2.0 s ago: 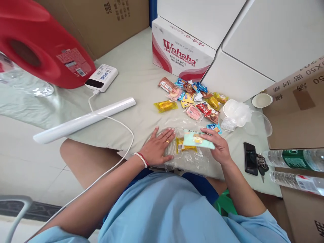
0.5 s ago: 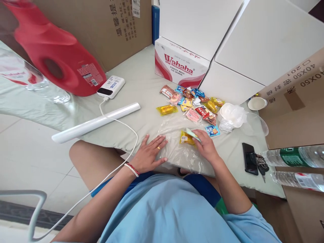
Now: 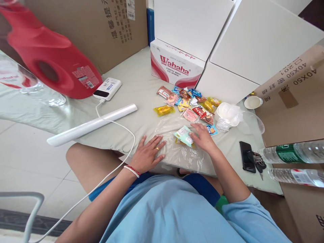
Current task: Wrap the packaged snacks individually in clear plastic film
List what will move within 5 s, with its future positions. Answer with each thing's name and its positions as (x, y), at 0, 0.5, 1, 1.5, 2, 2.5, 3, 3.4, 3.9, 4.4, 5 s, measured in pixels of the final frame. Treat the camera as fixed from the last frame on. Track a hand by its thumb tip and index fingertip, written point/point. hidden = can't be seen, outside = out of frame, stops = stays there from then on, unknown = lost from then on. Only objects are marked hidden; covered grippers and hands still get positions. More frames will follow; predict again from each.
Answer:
mint green snack packet: (184, 136) (188, 131) (184, 136) (192, 135) (180, 139) (177, 139) (182, 137) (182, 137) (182, 137) (186, 136) (184, 136)
yellow snack packet: (178, 140) (178, 140) (174, 137) (182, 133) (172, 136) hidden hidden hidden hidden hidden hidden
clear plastic film sheet: (181, 150) (181, 150) (181, 150) (181, 150) (181, 150) (181, 150) (184, 143) (195, 137) (189, 130) stops
left hand: (164, 154)/(167, 142) (164, 154)/(167, 142) (164, 154)/(168, 142) (164, 155)/(167, 142) (161, 156)/(164, 141) (151, 160)/(162, 148) (152, 155)/(155, 156) (160, 138)/(157, 141) (170, 136)/(174, 131) (181, 139)/(185, 137) (181, 140)/(185, 138)
right hand: (189, 132)/(190, 125) (190, 135)/(184, 128) (184, 144)/(183, 129) (195, 141)/(191, 128) (178, 146)/(179, 130) (177, 151)/(177, 128) (198, 168)/(195, 165) (206, 142)/(205, 146) (198, 138)/(199, 142) (189, 121)/(186, 119) (184, 118)/(183, 120)

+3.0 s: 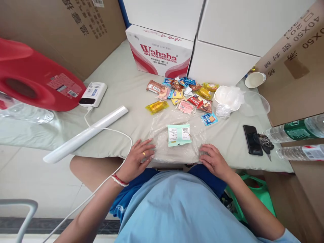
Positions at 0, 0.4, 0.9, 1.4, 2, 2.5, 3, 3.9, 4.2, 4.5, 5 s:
mint green snack packet: (179, 134) (179, 134) (179, 134) (184, 131) (181, 131) (180, 133) (176, 134) (180, 126) (180, 128) (180, 129) (174, 130)
clear plastic film sheet: (177, 142) (182, 135) (179, 128) (181, 128) (181, 129) (178, 131) (171, 134) (181, 127) (185, 131) (186, 130) (173, 128)
left hand: (151, 157)/(155, 156) (155, 138)/(153, 141) (165, 135)/(168, 128) (178, 134)/(183, 132) (179, 136)/(183, 132) (176, 136)/(178, 136) (150, 121)/(151, 121) (181, 136)/(181, 132) (180, 138)/(181, 129) (179, 139)/(182, 129) (168, 129)/(169, 126)
right hand: (201, 160)/(198, 158) (205, 134)/(205, 137) (197, 130)/(199, 134) (185, 114)/(182, 113) (178, 112)/(178, 115) (180, 137)/(177, 139) (177, 139)/(171, 140) (189, 138)/(182, 143) (194, 133)/(195, 133) (194, 126)/(195, 130) (180, 125)/(180, 128)

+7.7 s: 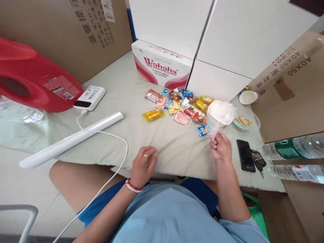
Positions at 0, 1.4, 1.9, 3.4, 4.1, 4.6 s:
clear plastic film sheet: (214, 130) (178, 157) (181, 158) (172, 155) (165, 156) (168, 156)
left hand: (156, 153)/(158, 150) (177, 163)/(171, 164) (175, 159)/(173, 159) (165, 155)/(164, 156) (159, 148)/(159, 150) (156, 147)/(159, 149)
right hand: (213, 131)/(212, 131) (183, 157)/(185, 160) (182, 158)/(185, 161) (184, 154)/(183, 154) (176, 163)/(177, 166) (198, 159)/(200, 164)

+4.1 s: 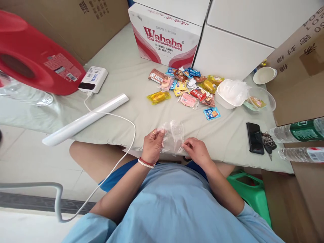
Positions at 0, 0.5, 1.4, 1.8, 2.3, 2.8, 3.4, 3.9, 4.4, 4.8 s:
clear plastic film sheet: (172, 138) (174, 138) (175, 140) (174, 141) (176, 140) (174, 140) (179, 142) (190, 136) (192, 138) (194, 138)
left hand: (166, 129)/(166, 132) (163, 128)/(166, 132) (162, 130)/(166, 133) (164, 131)/(167, 134) (164, 130)/(167, 134) (163, 129)/(166, 132) (162, 129)/(165, 134) (163, 131)/(165, 137) (170, 137)/(172, 141) (171, 140)/(171, 147)
right hand: (182, 145)/(184, 147) (205, 141)/(207, 145) (205, 140)/(207, 145) (188, 143)/(189, 147) (197, 144)/(199, 148) (189, 151)/(191, 151) (203, 148)/(205, 151) (221, 146)/(222, 148) (182, 140)/(181, 141) (179, 140)/(175, 139)

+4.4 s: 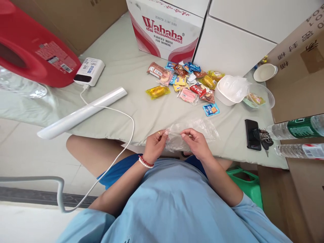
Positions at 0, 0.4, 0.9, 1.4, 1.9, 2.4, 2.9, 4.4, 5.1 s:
clear plastic film sheet: (191, 134) (193, 134) (189, 134) (193, 135) (171, 135) (183, 141) (181, 147) (178, 135) (178, 132)
left hand: (170, 132)/(171, 136) (170, 135)/(170, 142) (166, 132)/(166, 137) (171, 137)/(172, 138) (143, 129)/(144, 129) (175, 142)/(176, 131) (178, 137)/(180, 135) (152, 111)/(154, 116) (167, 123)/(166, 112)
right hand: (182, 135)/(180, 136) (178, 135)/(174, 134) (181, 132)/(181, 135) (173, 137)/(177, 142) (190, 138)/(192, 143) (192, 152)/(193, 156) (180, 140)/(181, 138) (203, 122)/(202, 130) (215, 118)/(215, 122)

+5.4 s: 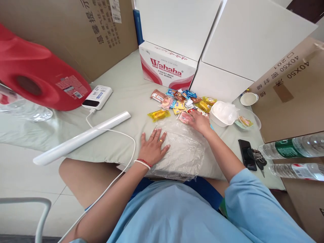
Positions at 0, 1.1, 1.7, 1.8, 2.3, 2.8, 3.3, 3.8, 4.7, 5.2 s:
pink snack packet: (185, 118) (176, 144) (179, 146) stops
pink round-slice snack packet: (167, 102) (167, 102) (164, 104) (164, 103) (176, 144) (175, 146) (174, 145) (175, 146) (179, 145) (179, 145)
left hand: (168, 145)/(167, 133) (164, 142)/(167, 134) (165, 143)/(167, 134) (165, 143)/(167, 134) (165, 143)/(167, 134) (165, 143)/(167, 134) (165, 143)/(167, 134) (163, 143)/(164, 132) (149, 151)/(152, 153) (149, 131)/(149, 129)
right hand: (189, 122)/(189, 115) (174, 144)/(175, 139) (168, 105)/(162, 102) (165, 101)/(162, 101) (174, 142)/(169, 143) (174, 152)/(169, 141) (173, 150)/(171, 140) (174, 153)/(175, 140) (200, 155)/(196, 155) (201, 147)/(200, 143)

